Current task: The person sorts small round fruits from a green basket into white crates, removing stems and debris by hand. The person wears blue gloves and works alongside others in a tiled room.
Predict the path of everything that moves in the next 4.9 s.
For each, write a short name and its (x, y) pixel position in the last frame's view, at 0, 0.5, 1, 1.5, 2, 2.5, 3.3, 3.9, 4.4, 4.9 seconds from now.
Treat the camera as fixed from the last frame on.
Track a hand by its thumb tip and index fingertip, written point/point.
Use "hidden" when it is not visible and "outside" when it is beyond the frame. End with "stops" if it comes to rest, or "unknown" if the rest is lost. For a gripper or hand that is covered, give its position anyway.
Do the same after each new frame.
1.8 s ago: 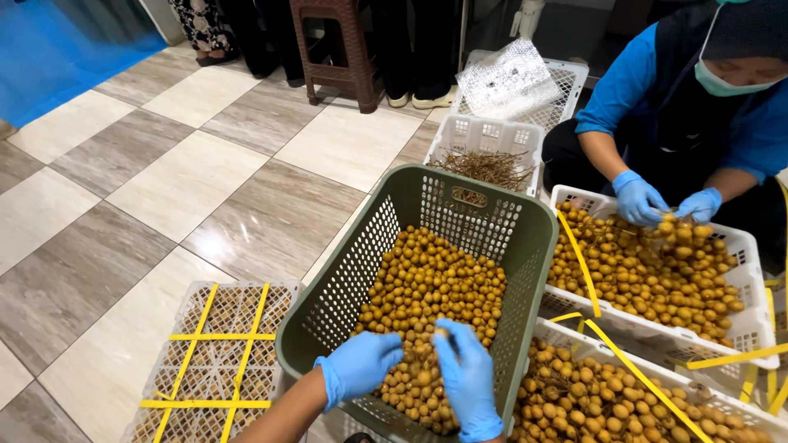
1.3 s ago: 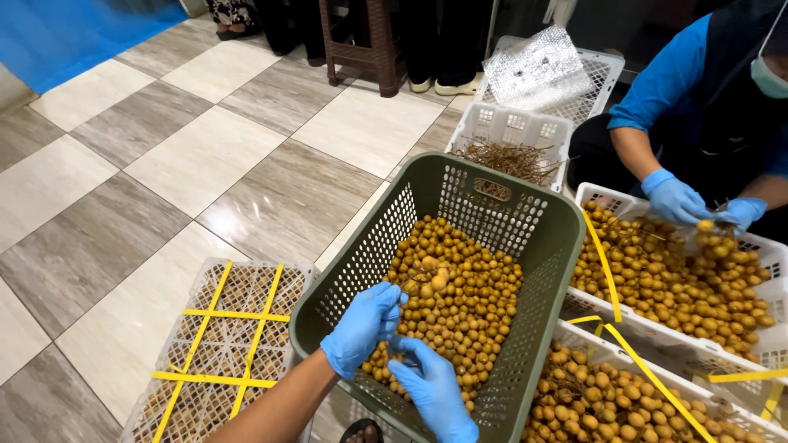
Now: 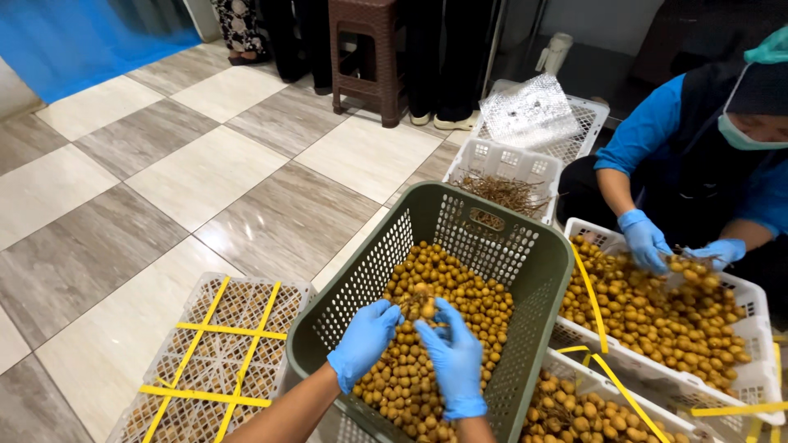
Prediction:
first longan bunch with short stems: (421, 303) (421, 301) (417, 323) (408, 337) (416, 336) (420, 326) (413, 321) (432, 320) (425, 327) (419, 329)
left hand: (398, 308)/(400, 325) (397, 312)/(398, 327) (395, 324)/(391, 339) (397, 328)/(390, 338) (401, 329)/(394, 341) (406, 323)/(399, 338) (395, 311)/(390, 328) (404, 321)/(405, 335) (415, 342)/(409, 351) (415, 343)/(428, 323)
right hand: (425, 328)/(440, 308) (430, 312)/(423, 306) (437, 327)/(435, 296) (421, 342)/(418, 335) (426, 333)/(423, 326) (438, 321)/(433, 314) (434, 329)/(428, 323) (443, 329)/(433, 304) (436, 327)/(423, 315) (431, 336)/(417, 328)

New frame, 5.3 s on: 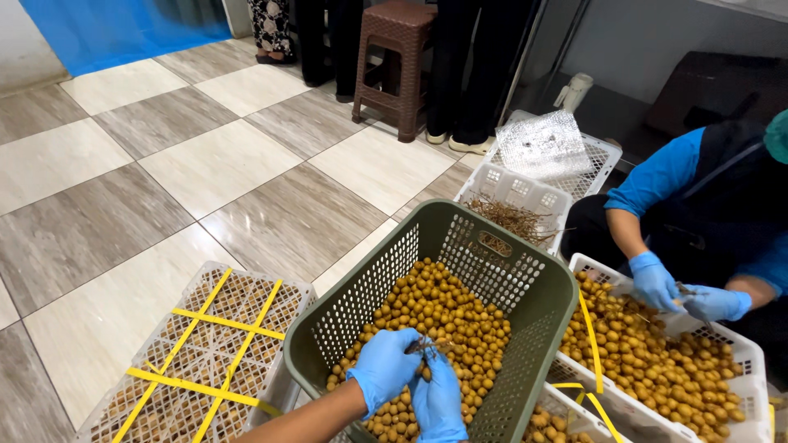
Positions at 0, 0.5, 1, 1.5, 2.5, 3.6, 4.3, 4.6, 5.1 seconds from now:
first longan bunch with short stems: (425, 349) (432, 338) (410, 305) (444, 294) (431, 261) (429, 329) (447, 309) hidden hidden
left hand: (421, 353)/(421, 351) (426, 349)/(427, 354) (405, 318)/(412, 320) (439, 309)/(440, 300) (424, 266)/(433, 261) (427, 313)/(427, 325) (430, 323)/(422, 300) (431, 330)/(418, 310) (435, 366)/(428, 346)
right hand: (435, 351)/(426, 341) (451, 342)/(426, 357) (453, 344)/(435, 339) (441, 339)/(438, 326) (428, 321)/(430, 308) (444, 335)/(438, 323) (442, 331)/(441, 332) (543, 185)/(563, 190) (601, 432)/(601, 430)

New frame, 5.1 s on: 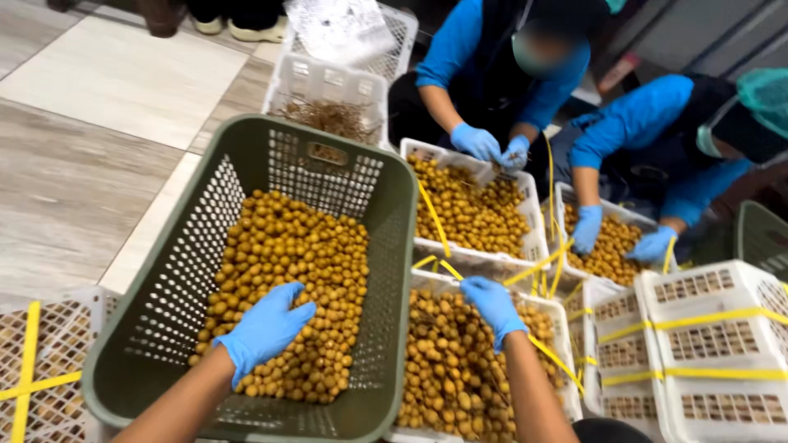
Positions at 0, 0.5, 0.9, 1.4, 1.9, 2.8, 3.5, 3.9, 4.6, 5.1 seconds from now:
longan bunch on branched twig: hidden hidden hidden (518, 379) (474, 374) (519, 339) (509, 366) (488, 364) (299, 315) (263, 288)
left hand: (311, 305)/(296, 285) (347, 317)/(333, 290) (368, 311)/(355, 287) (364, 308)/(350, 285) (341, 310)/(326, 295) (411, 317)/(410, 290) (477, 360)/(467, 367) (480, 334)/(481, 341) (302, 275)/(311, 280) (249, 249)/(264, 250)
right hand: (462, 286)/(461, 284) (533, 382)/(535, 385) (517, 412)/(516, 406) (513, 384)/(519, 380) (459, 406)/(454, 399) (558, 346)/(548, 326) (540, 348)/(525, 325) (523, 337)/(516, 316) (328, 276)/(313, 264) (287, 292)/(285, 273)

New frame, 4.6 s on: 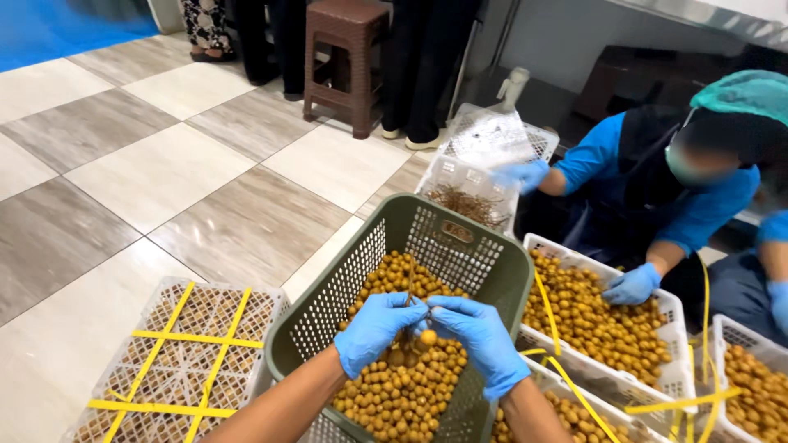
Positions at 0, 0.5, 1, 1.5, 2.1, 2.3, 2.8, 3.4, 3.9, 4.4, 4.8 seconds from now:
longan bunch on branched twig: (412, 336) (392, 310) (391, 310) (415, 314) (416, 318) (416, 318) (409, 308) (413, 299) (406, 299) (403, 301) (409, 305)
left hand: (423, 306)/(427, 313) (393, 277)/(401, 282) (397, 277)/(404, 282) (423, 287)/(428, 294) (416, 280)/(426, 286) (418, 281)/(428, 287) (401, 274)/(411, 276) (404, 269)/(412, 272) (399, 268)/(409, 271) (396, 266)/(405, 270) (410, 274)/(420, 279)
right hand: (441, 313)/(431, 302) (407, 319)/(407, 308) (413, 320)/(404, 318) (429, 318)/(425, 310) (433, 327)/(422, 324) (430, 329)/(415, 316) (436, 318)/(435, 299) (420, 327)/(415, 322) (428, 327)/(418, 313) (417, 333)/(414, 323) (423, 322)/(416, 310)

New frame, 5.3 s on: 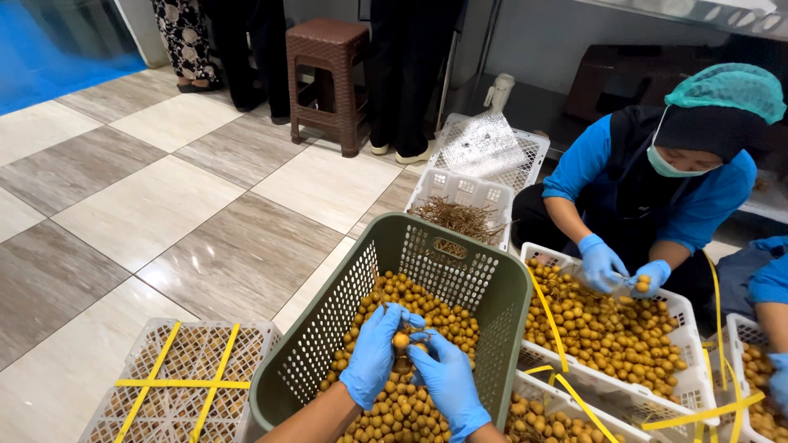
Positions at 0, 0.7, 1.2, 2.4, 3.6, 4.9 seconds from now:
longan bunch on branched twig: (401, 342) (396, 342) (391, 332) (375, 319) (384, 321) hidden
left hand: (393, 305)/(404, 314) (390, 303)/(406, 319) (379, 297)/(396, 308) (371, 307)/(376, 304) (378, 301)/(383, 297) (360, 319)/(363, 317)
right hand: (413, 348)/(409, 343) (411, 358)/(405, 344) (434, 342)/(442, 319) (391, 371)/(397, 345) (406, 357)/(407, 347) (509, 265)/(499, 266)

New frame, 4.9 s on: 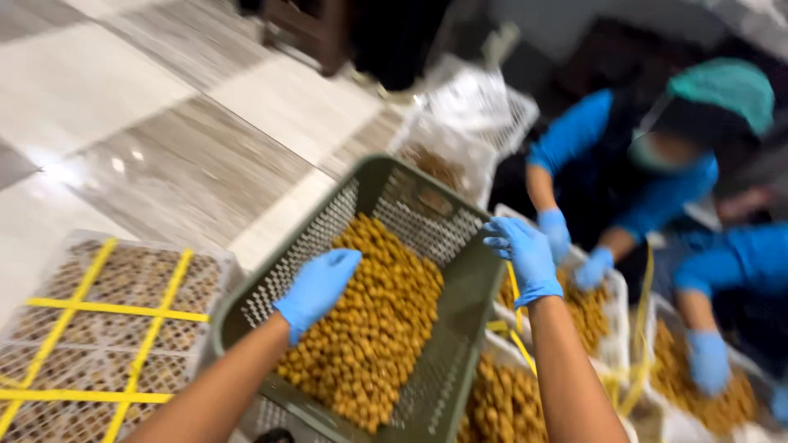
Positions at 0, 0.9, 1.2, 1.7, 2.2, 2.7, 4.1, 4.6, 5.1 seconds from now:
long woody stem with longans: hidden hidden outside outside outside (470, 352) (359, 260) (357, 248) (355, 245)
left hand: (355, 259)/(353, 256) (406, 321)/(388, 310) (422, 327)/(405, 318) (433, 334)/(415, 321) (490, 348)/(491, 322) (475, 359)/(464, 348) (368, 242)/(362, 255) (368, 236)/(364, 248) (358, 231)/(362, 239)
right hand: (506, 227)/(494, 226) outside outside outside (692, 439)/(682, 416) (513, 313)/(493, 286) (383, 320)/(375, 293) (388, 309)/(382, 292) (390, 321)/(380, 284)

